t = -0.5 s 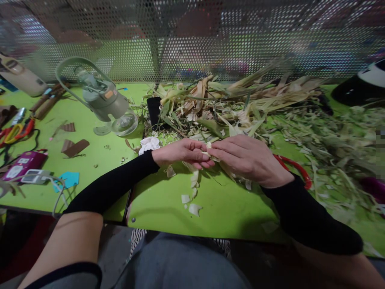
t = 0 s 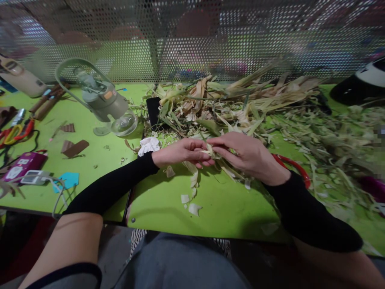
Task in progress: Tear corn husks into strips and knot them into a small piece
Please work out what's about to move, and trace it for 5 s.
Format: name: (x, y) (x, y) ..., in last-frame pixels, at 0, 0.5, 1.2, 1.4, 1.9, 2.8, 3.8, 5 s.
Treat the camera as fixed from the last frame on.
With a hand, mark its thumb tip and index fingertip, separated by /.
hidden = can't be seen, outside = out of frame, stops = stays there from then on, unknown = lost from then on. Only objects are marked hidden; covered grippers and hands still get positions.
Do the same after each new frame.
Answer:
left hand: (210, 156)/(213, 157) (209, 160)/(215, 160) (209, 164)/(212, 161) (210, 163)/(212, 160) (211, 166)/(212, 161) (213, 156)/(214, 158) (207, 162)/(210, 160) (209, 148)/(210, 149)
right hand: (213, 147)/(202, 145) (212, 153)/(209, 154) (212, 158)/(211, 160) (212, 155)/(211, 159) (214, 157)/(214, 160) (213, 158)/(211, 160) (210, 160)/(213, 165) (214, 143)/(210, 143)

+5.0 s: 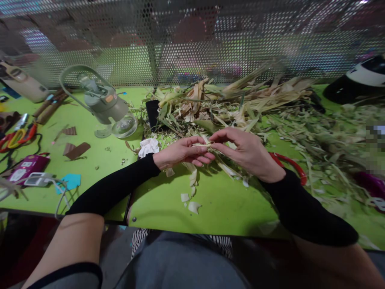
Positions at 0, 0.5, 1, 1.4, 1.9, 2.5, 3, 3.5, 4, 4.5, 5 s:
pale knotted corn husk strips: (208, 145) (207, 151) (206, 156) (207, 156) (208, 155) (205, 153) (209, 155) (209, 153) (209, 154) (209, 149) (207, 145)
left hand: (207, 148)/(208, 148) (206, 154)/(210, 150) (208, 163)/(212, 157) (209, 162)/(212, 158) (209, 162)/(209, 163) (208, 158)/(210, 160) (208, 158)/(212, 157) (208, 158)/(212, 157) (208, 158)/(214, 156) (207, 155)/(212, 151) (206, 151)/(208, 147)
right hand: (211, 142)/(208, 143) (213, 150)/(211, 153) (211, 159)/(214, 163) (211, 161)/(216, 165) (211, 157)/(212, 162) (208, 156)/(207, 159) (213, 156)/(213, 159) (210, 155)/(212, 158) (211, 155)/(211, 159) (213, 149)/(205, 148) (210, 144)/(205, 136)

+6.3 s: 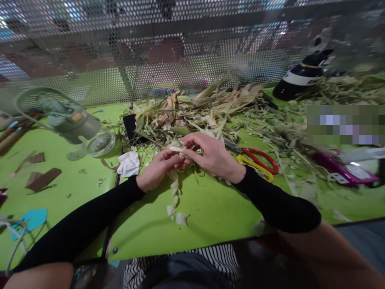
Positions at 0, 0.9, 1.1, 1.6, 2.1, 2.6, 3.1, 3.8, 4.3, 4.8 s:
pale knotted corn husk strips: (180, 150) (182, 151) (179, 150) (183, 153) (181, 154) (181, 147) (185, 146) (185, 150) (186, 153) (190, 152)
left hand: (189, 156)/(187, 156) (183, 156)/(180, 147) (181, 157)/(179, 147) (189, 162)/(182, 149) (189, 163)/(181, 148) (188, 149)/(182, 149) (186, 147)/(184, 147) (191, 155)/(189, 154) (190, 158)/(190, 138) (193, 160)/(192, 147)
right hand: (183, 149)/(183, 148) (178, 159)/(176, 148) (178, 157)/(178, 150) (188, 160)/(180, 153) (188, 154)/(185, 149) (183, 153)/(177, 140) (187, 148)/(189, 150) (186, 146)/(187, 146) (182, 149)/(185, 155) (185, 147)/(188, 150)

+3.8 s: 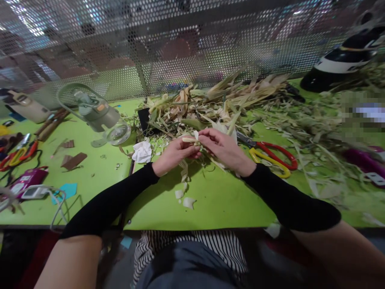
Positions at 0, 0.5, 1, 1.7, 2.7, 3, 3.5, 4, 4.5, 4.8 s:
pale knotted corn husk strips: (196, 140) (197, 143) (201, 143) (200, 146) (188, 141) (188, 141) (194, 152) (199, 161) (189, 143) (190, 143)
left hand: (202, 146)/(200, 145) (200, 149)/(201, 130) (203, 150)/(203, 139) (205, 148)/(202, 155) (198, 143)/(192, 148) (193, 144)/(194, 149) (196, 155)/(200, 160) (204, 159)/(203, 168) (191, 145)/(192, 143) (196, 149)/(191, 148)
right hand: (196, 136)/(197, 137) (193, 138)/(195, 146) (195, 136)/(199, 141) (201, 130)/(200, 138) (192, 143)/(201, 153) (191, 140)/(196, 147) (192, 140)/(191, 146) (189, 146)/(191, 149) (187, 144)/(193, 153) (188, 145)/(196, 153)

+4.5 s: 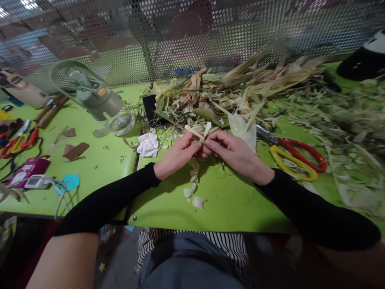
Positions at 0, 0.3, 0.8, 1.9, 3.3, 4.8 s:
pale knotted corn husk strips: (203, 137) (203, 138) (205, 139) (208, 140) (208, 145) (200, 133)
left hand: (203, 140)/(205, 138) (209, 145)/(203, 142) (210, 141)/(206, 139) (211, 144)/(204, 149) (208, 149)/(206, 150) (202, 135)/(202, 133)
right hand: (201, 140)/(206, 149) (202, 140)/(210, 150) (204, 137)/(215, 151) (205, 133)/(217, 144) (208, 136)/(208, 144) (196, 145)/(204, 156)

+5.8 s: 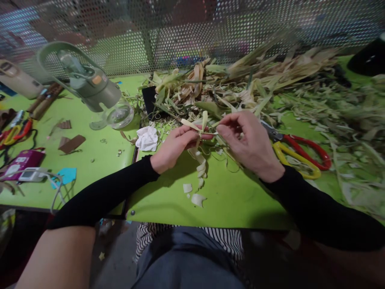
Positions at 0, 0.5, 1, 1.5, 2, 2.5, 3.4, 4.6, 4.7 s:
left hand: (201, 133)/(206, 133) (211, 134)/(205, 137) (202, 131)/(204, 131) (208, 134)/(208, 136) (210, 135)/(209, 137) (207, 136)/(203, 133) (203, 135)/(201, 136) (215, 139)/(208, 140) (213, 136)/(208, 139)
right hand: (211, 125)/(219, 134) (205, 135)/(222, 152) (206, 142)/(199, 138) (207, 145)/(199, 145) (207, 133)/(210, 135) (205, 135)/(208, 137) (209, 137)/(205, 124) (204, 138)/(212, 133) (206, 136)/(212, 137)

